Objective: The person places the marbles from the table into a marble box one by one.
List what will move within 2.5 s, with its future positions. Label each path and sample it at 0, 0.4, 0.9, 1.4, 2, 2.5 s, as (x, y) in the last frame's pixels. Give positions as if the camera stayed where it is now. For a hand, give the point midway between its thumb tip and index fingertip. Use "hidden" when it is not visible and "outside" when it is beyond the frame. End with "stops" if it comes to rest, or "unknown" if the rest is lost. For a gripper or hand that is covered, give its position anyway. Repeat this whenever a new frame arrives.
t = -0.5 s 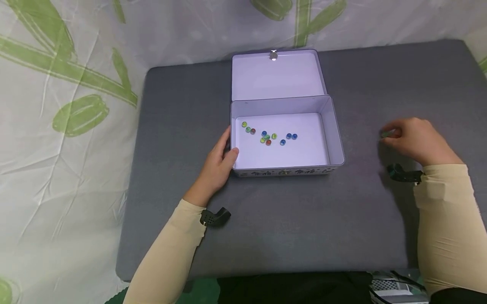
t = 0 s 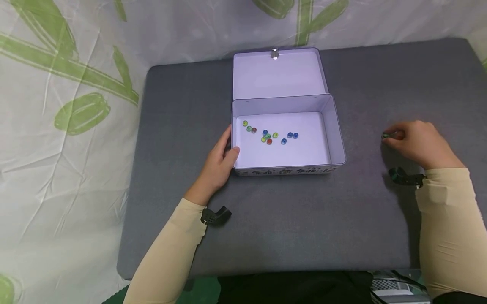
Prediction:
green glass marble: (385, 136) (376, 128) (358, 114) (333, 109) (293, 106) (269, 118)
right hand: (379, 136) (369, 130) (351, 117) (328, 113) (288, 112) (266, 121)

